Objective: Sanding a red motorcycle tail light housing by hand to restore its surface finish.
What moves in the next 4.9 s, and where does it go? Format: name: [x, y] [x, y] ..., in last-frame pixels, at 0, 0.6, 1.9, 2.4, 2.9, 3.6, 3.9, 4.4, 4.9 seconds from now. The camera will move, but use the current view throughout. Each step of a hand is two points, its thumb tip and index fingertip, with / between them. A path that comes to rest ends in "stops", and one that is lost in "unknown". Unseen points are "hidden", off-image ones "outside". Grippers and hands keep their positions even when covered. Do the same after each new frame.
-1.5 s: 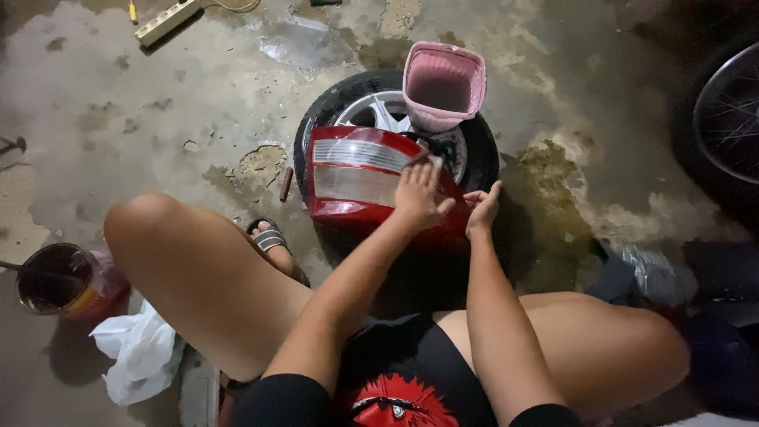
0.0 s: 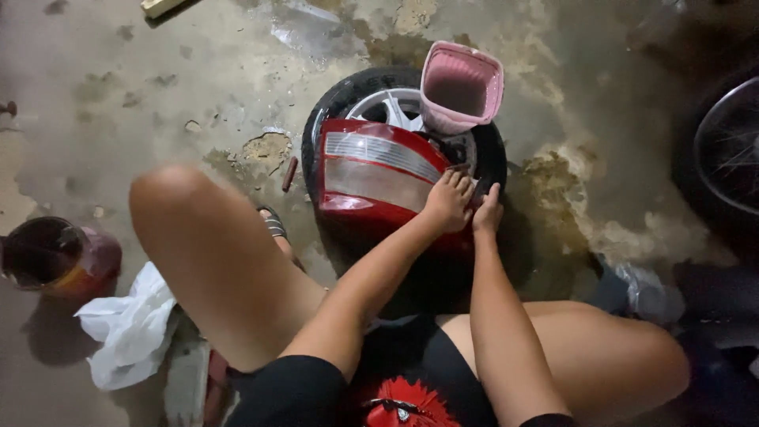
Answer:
red tail light housing: [389, 181] [393, 189] [395, 188] [393, 189] [392, 184] [386, 194] [384, 201] [391, 179] [382, 161]
folded piece of sandpaper: [464, 177] [321, 126] [369, 127] [386, 139] [383, 129] [429, 158] [421, 149] [367, 120] [329, 136]
left hand: [472, 213]/[470, 185] [356, 145]/[326, 129] [401, 152]/[374, 125] [419, 184]/[404, 138] [419, 152]/[398, 122] [443, 215]/[440, 165] [441, 197]/[432, 154] [406, 157]/[373, 120] [376, 151]/[334, 140]
right hand: [496, 181]/[471, 202] [495, 183]/[470, 204] [496, 181]/[472, 202] [492, 183]/[471, 203] [492, 179]/[468, 201] [461, 184]/[458, 209] [463, 180]/[461, 209] [465, 159]/[462, 190] [452, 142]/[461, 166]

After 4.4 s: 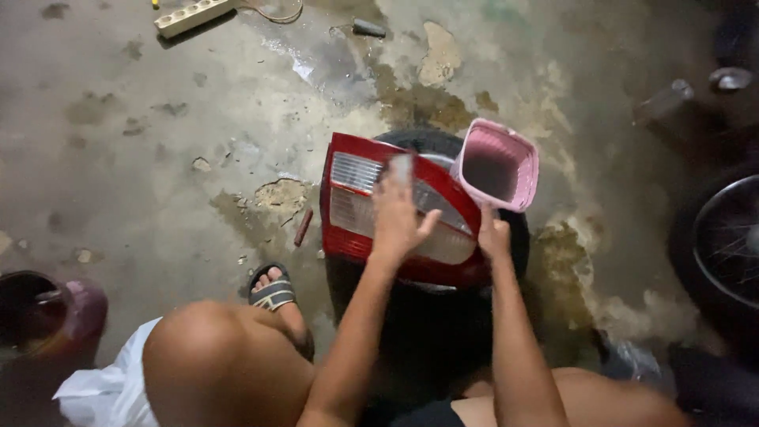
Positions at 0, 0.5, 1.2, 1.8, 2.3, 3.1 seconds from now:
red tail light housing: [403, 213] [407, 208] [404, 203] [376, 214] [382, 214] [383, 221]
folded piece of sandpaper: [400, 167] [351, 174] [377, 168] [339, 153] [425, 184] [409, 177]
left hand: [438, 212]/[406, 169] [402, 197]/[355, 178] [410, 212]/[383, 169] [375, 182]/[339, 151] [443, 230]/[434, 191] [437, 233]/[422, 184]
right hand: [485, 205]/[476, 234] [475, 187]/[478, 210] [485, 162]/[484, 178] [429, 175]/[439, 185] [444, 229]/[444, 216] [446, 220]/[451, 226]

